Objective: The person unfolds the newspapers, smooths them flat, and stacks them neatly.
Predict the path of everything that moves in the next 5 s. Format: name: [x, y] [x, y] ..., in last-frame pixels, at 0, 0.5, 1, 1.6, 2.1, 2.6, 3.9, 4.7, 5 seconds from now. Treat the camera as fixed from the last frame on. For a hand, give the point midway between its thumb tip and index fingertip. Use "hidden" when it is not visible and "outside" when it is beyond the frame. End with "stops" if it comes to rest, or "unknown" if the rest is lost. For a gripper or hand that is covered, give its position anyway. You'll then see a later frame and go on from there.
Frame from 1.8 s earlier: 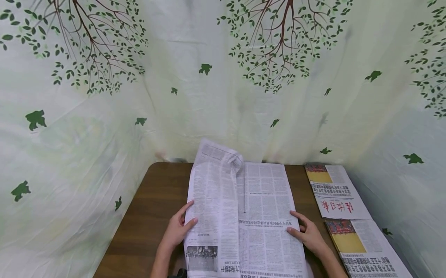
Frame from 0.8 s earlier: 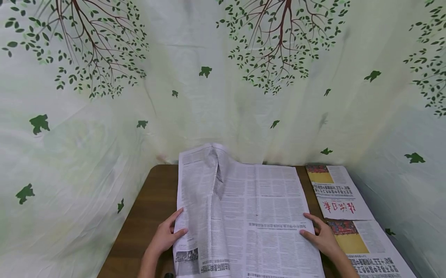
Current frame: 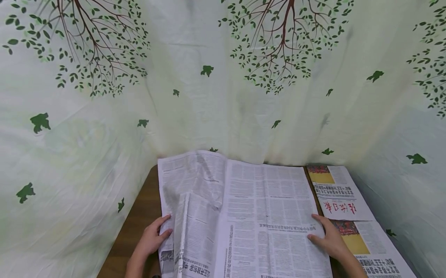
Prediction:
left hand: [165, 222] [159, 226] [151, 227] [143, 228] [144, 227] [141, 228] [138, 223] [164, 221] [168, 225]
right hand: [303, 225] [301, 227] [299, 232] [300, 233] [300, 233] [302, 230] [300, 229] [302, 227] [305, 221]

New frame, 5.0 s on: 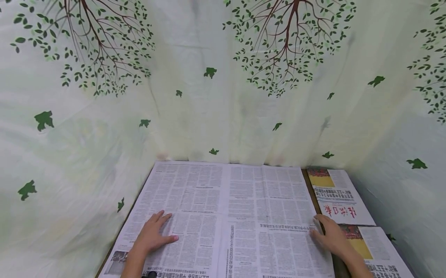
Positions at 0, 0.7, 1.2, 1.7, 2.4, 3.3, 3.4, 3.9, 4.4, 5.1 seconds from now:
newspaper with red masthead and colour pictures: [336, 195] [336, 195] [336, 194] [333, 195] [305, 197] [286, 199] [282, 200] [269, 204] stops
right hand: [306, 224] [318, 214] [320, 215] [320, 208] [292, 214] [265, 216] [262, 216] [248, 222] [257, 220] [284, 221]

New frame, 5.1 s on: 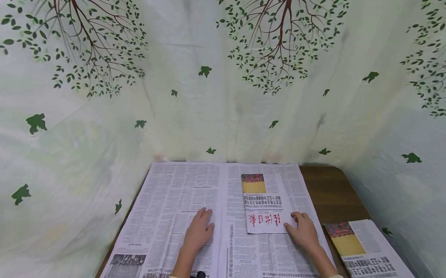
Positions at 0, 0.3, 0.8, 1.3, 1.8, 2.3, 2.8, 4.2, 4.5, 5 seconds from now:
newspaper with red masthead and colour pictures: [266, 202] [266, 202] [260, 203] [254, 204] [244, 206] stops
left hand: [206, 216] [230, 218] [238, 224] [240, 225] [249, 230] [256, 230] [261, 229] [254, 226] stops
right hand: [282, 219] [281, 219] [277, 222] [269, 225] [259, 226] [260, 226] [263, 227] [259, 227] stops

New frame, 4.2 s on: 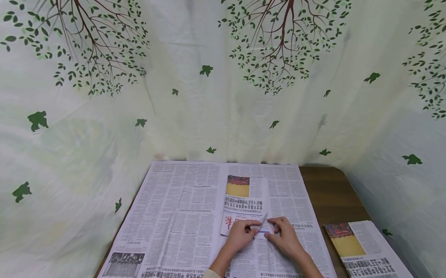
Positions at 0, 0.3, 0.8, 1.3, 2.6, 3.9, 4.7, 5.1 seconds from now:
left hand: [254, 226] [253, 225] [253, 226] [252, 228] [229, 222] [206, 221] [196, 223] [192, 223]
right hand: [259, 227] [259, 225] [257, 226] [263, 227] [266, 224] [274, 225] [279, 227] [279, 228]

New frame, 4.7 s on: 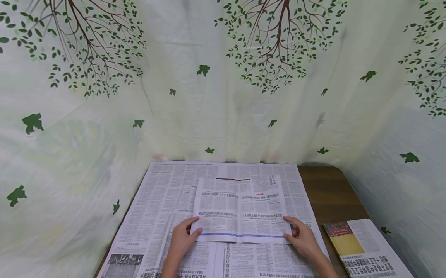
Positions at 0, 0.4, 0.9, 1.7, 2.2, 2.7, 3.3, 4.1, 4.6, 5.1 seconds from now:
newspaper with red masthead and colour pictures: [239, 209] [239, 210] [238, 210] [239, 211] [240, 211] [242, 211] [242, 214] [240, 217] [239, 218] [240, 220]

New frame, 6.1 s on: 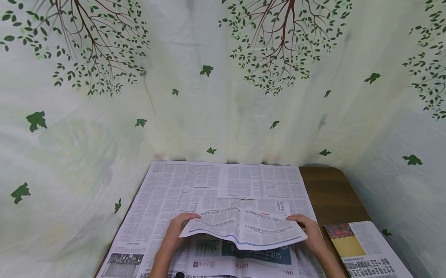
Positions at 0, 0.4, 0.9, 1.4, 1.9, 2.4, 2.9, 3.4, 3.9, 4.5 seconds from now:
newspaper with red masthead and colour pictures: [242, 229] [244, 226] [244, 227] [243, 222] [243, 222] [243, 219] stops
left hand: [193, 220] [190, 213] [192, 210] stops
right hand: [281, 222] [284, 219] [280, 216] [282, 217] [280, 216] [280, 215] stops

